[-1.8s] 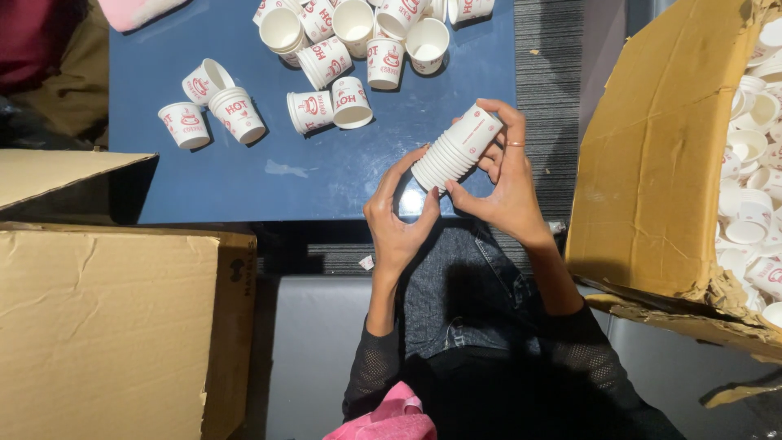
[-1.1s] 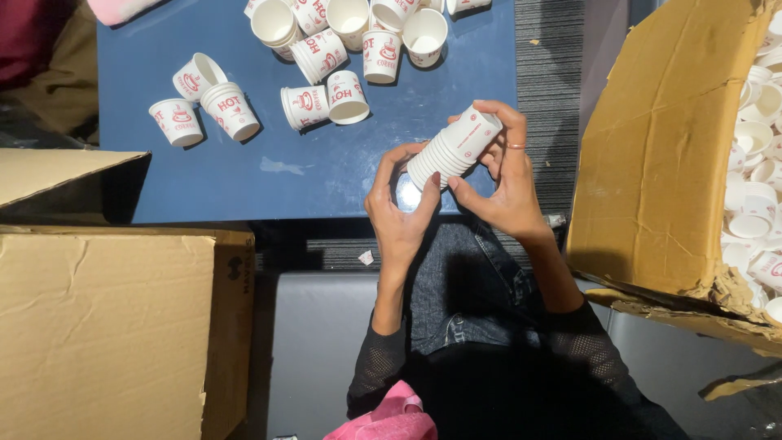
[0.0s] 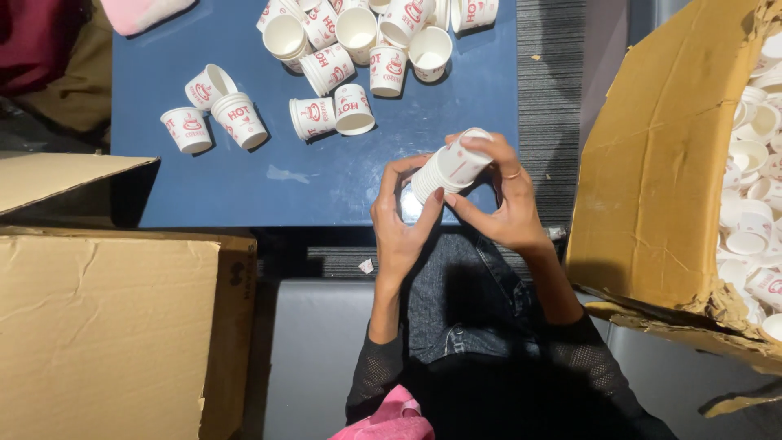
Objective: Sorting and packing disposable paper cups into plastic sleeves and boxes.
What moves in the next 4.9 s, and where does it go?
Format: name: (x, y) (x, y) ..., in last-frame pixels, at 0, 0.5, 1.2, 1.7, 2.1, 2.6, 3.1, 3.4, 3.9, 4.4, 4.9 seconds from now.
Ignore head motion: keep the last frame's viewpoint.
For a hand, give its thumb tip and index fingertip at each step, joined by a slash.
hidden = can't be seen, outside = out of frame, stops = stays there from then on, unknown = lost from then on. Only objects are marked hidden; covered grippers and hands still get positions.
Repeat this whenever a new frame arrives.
stack of nested paper cups: (450, 167) (426, 168) (426, 168) (422, 178) (420, 170) (423, 165) (425, 169) (425, 173) (426, 166) stops
white paper cup with red print: (353, 109) (345, 94) (380, 146) (425, 160) hidden hidden hidden hidden hidden hidden hidden
white paper cup with red print: (430, 53) (430, 53) (465, 77) (501, 79) (439, 150) hidden hidden hidden hidden hidden hidden
white paper cup with red print: hidden hidden (437, 42) (433, 99) (433, 99) (424, 117) (492, 109) (436, 150) hidden hidden hidden
white paper cup with red print: (312, 117) (300, 99) (284, 109) stops
left hand: (440, 189)/(422, 163) (359, 120)/(344, 94) (398, 149)/(365, 121) (452, 174)/(422, 138) (439, 182)/(415, 141) (445, 188)/(419, 145) (447, 191)/(421, 149) (444, 192)/(422, 145) (447, 188)/(422, 148) (452, 186)/(421, 144) (398, 99)/(363, 64)
right hand: (446, 201)/(466, 141) (434, 94)/(468, 32) (450, 99)/(468, 61) (502, 89)/(511, 73) (437, 168)/(450, 121) (442, 118)/(436, 68) (487, 133)/(506, 83) (449, 183)/(449, 123) (421, 186)/(431, 138) (460, 157)/(444, 129) (476, 33)/outside

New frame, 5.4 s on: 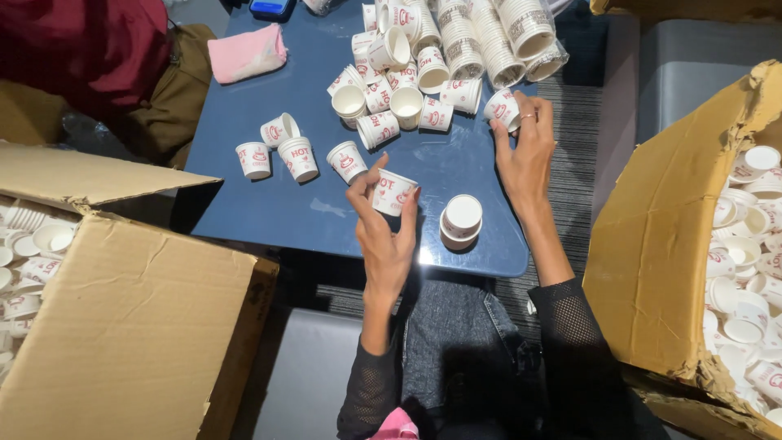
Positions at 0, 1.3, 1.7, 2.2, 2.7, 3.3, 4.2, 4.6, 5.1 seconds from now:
white paper cup with red print: (503, 109) (476, 207) (472, 210) hidden hidden hidden hidden hidden hidden
white paper cup with red print: (461, 94) (461, 94) (461, 94) (461, 94) (461, 94) (501, 128) (457, 213) hidden hidden
left hand: (413, 192)/(377, 164) (466, 237)/(447, 202) (479, 240)/(455, 202) (479, 242)/(454, 206) (491, 368)/(462, 364) (482, 310)/(483, 306) (461, 254)/(434, 195) (470, 234)/(444, 199) (470, 235)/(445, 194)
right hand: (494, 122)/(514, 94) (459, 221)/(477, 187) (445, 227)/(466, 196) (448, 232)/(465, 198) (509, 150)/(508, 132) (488, 150)/(517, 127) (449, 247)/(474, 202) (473, 237)/(470, 186) (437, 131)/(453, 100)

